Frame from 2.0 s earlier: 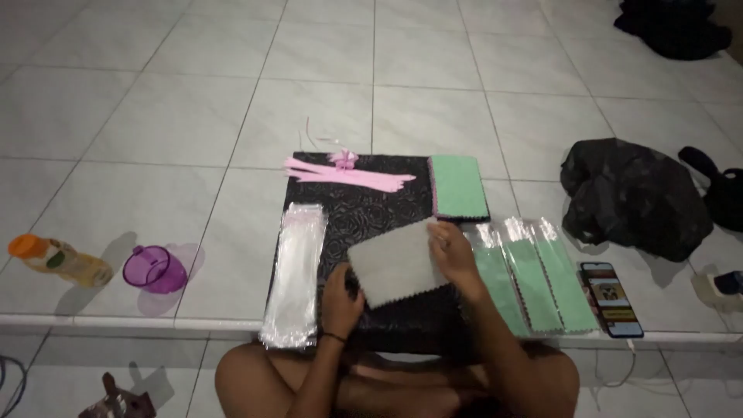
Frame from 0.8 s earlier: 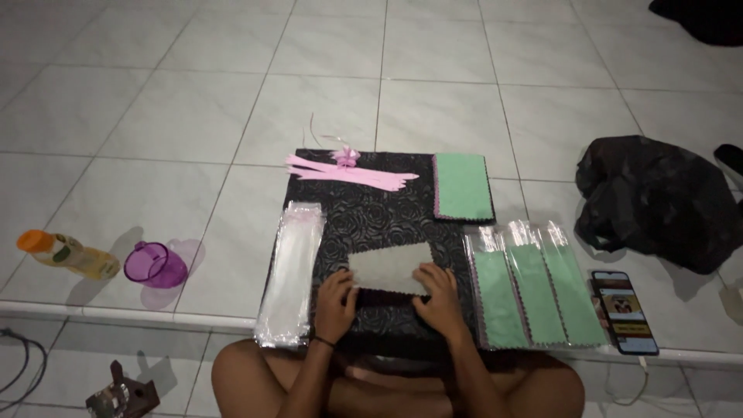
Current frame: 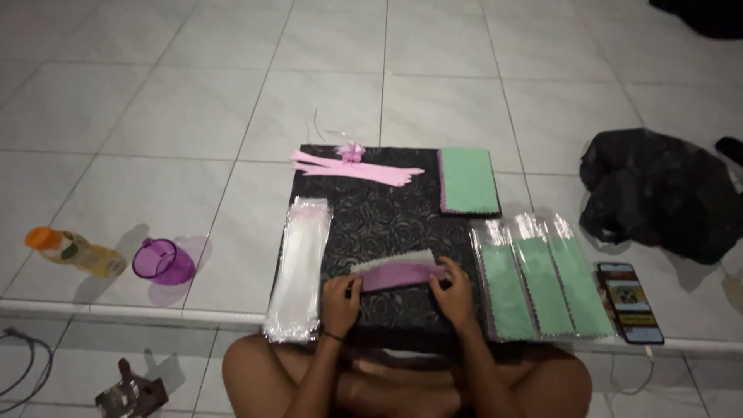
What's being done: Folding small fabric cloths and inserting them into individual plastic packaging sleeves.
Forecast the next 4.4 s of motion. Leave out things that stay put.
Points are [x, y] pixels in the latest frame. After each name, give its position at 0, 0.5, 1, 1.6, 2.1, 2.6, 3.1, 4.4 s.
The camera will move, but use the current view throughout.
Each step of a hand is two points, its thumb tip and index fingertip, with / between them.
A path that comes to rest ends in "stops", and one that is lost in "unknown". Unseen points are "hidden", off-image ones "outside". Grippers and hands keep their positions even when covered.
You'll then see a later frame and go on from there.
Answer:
left hand: [360, 282]/[358, 278] [361, 278]/[358, 274] [360, 276]/[356, 273] [365, 277]/[361, 274] [365, 278]/[361, 272] [367, 279]/[362, 271] [364, 283]/[364, 270] [426, 294]/[429, 270]
right hand: [431, 278]/[440, 258] [436, 278]/[448, 261] [429, 280]/[428, 266] [427, 280]/[428, 262] [425, 280]/[428, 262] [423, 282]/[429, 260] [393, 288]/[401, 264] [430, 277]/[428, 264]

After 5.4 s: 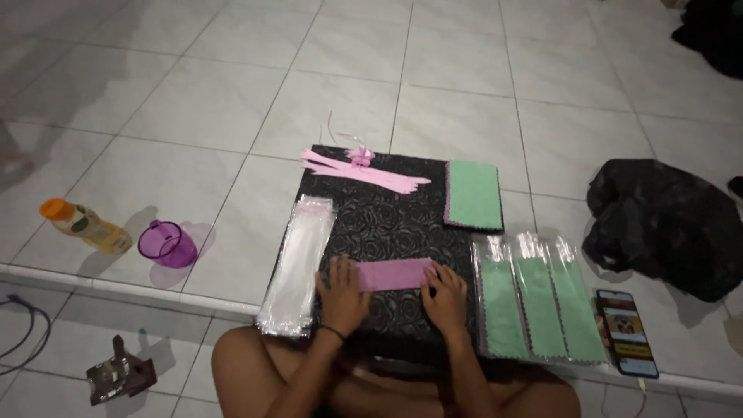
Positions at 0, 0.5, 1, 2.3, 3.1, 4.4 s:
clear plastic sleeve: hidden [305, 261] [303, 262] [427, 322] [427, 339] [435, 335]
left hand: [368, 291]/[354, 266] [308, 249]/[306, 249] [304, 249]/[304, 246] [413, 353]/[417, 342] [413, 339]/[418, 339] [403, 344]/[414, 331]
right hand: [423, 284]/[425, 270] [422, 286]/[425, 271] [422, 286]/[425, 272] [449, 321]/[447, 300] [440, 335]/[456, 316] [441, 354]/[443, 350]

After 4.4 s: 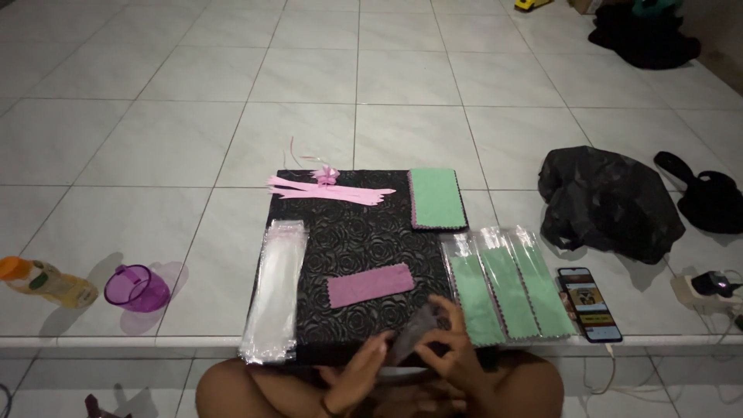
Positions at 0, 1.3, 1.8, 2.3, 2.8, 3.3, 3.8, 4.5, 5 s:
purple and grey cloth: [370, 284] [370, 284] [370, 284] [370, 284] [370, 284] [370, 284] [369, 285] [394, 296] [392, 292]
clear plastic sleeve: [411, 334] [419, 347] [411, 340] [409, 344] [400, 349] [376, 342] [367, 345] [350, 340] [345, 339]
left hand: [382, 350]/[392, 335] [381, 384]/[385, 361] [374, 370]/[367, 337] [419, 371]/[405, 318] [409, 371]/[395, 335] [378, 366]/[366, 336] [369, 371]/[353, 340] [355, 361]/[339, 331] [348, 360]/[330, 332]
right hand: [418, 351]/[419, 347] [460, 339]/[459, 339] [479, 338]/[477, 343] [417, 357]/[419, 353] [410, 370]/[411, 370] [404, 306]/[404, 297] [373, 294]/[372, 268] [408, 300]/[399, 287] [376, 291]/[370, 290]

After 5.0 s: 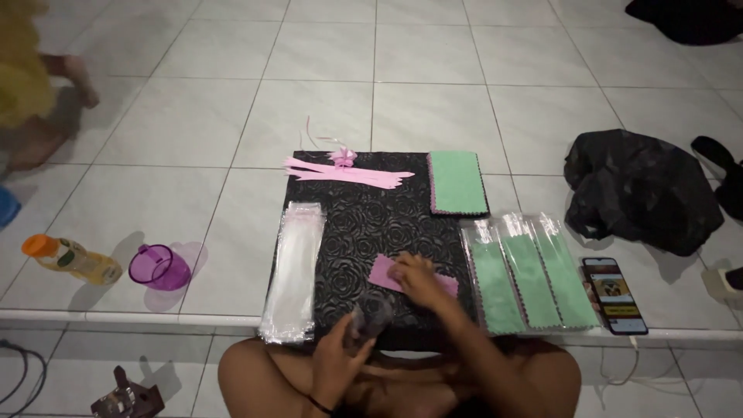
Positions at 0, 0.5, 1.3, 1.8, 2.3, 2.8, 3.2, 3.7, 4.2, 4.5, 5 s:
purple and grey cloth: [413, 279] [412, 281] [410, 283] [410, 289] [420, 294] [420, 303] [426, 305] [423, 308] [412, 309] stops
clear plastic sleeve: [367, 324] [367, 322] [367, 323] [357, 326] [340, 317] [341, 318] [346, 316] [357, 314] [364, 311] stops
left hand: [370, 345]/[352, 317] [375, 344]/[355, 317] [372, 345]/[354, 317] [361, 346]/[342, 319] [337, 333]/[325, 301] [344, 332]/[339, 299] [349, 331]/[350, 298] [357, 330]/[363, 297] stops
right hand: [397, 277]/[391, 276] [383, 292]/[386, 276] [384, 290]/[386, 280] [387, 293]/[383, 286] [402, 295]/[397, 273] [395, 305]/[392, 303] [398, 310]/[393, 307] [396, 316]/[392, 312] [404, 308]/[400, 291] stops

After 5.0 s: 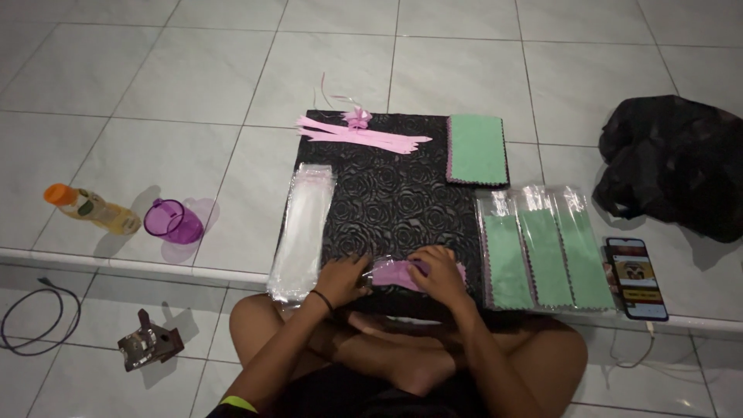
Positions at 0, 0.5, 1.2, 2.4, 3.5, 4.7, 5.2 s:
purple and grey cloth: [416, 274] [408, 276] [398, 279] [435, 275] [440, 298] [446, 299] [443, 309]
clear plastic sleeve: [371, 275] [378, 276] [388, 280] [432, 277] [440, 297] [446, 298] [443, 308]
left hand: [366, 292]/[368, 258] [375, 300]/[371, 258] [377, 277]/[372, 273] [416, 307]/[414, 282] [435, 314]/[438, 289] [432, 307]/[447, 290] [437, 327]/[450, 297]
right hand: [410, 268]/[408, 260] [416, 271]/[416, 264] [413, 273]/[411, 267] [444, 258]/[458, 241] [463, 290]/[461, 278] [468, 296]/[470, 286] [466, 317]/[463, 310]

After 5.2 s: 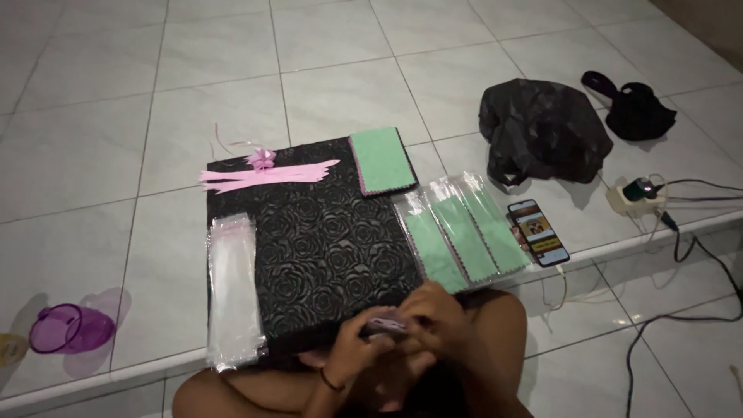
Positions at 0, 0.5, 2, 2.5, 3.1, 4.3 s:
purple and grey cloth: [385, 326] [399, 329] [438, 253] [431, 247] [431, 254] [431, 257]
clear plastic sleeve: [385, 325] [399, 326] [435, 247] [429, 244] [429, 251] [427, 251]
left hand: [387, 345]/[391, 311] [396, 350]/[401, 339] [425, 261]/[413, 248] [371, 256]/[370, 255] [328, 286]/[325, 281] unknown
right hand: [406, 328]/[401, 322] [423, 321]/[426, 302] [469, 287]/[469, 285] [417, 258]/[412, 241] [419, 266]/[415, 242] [358, 249]/[359, 232]

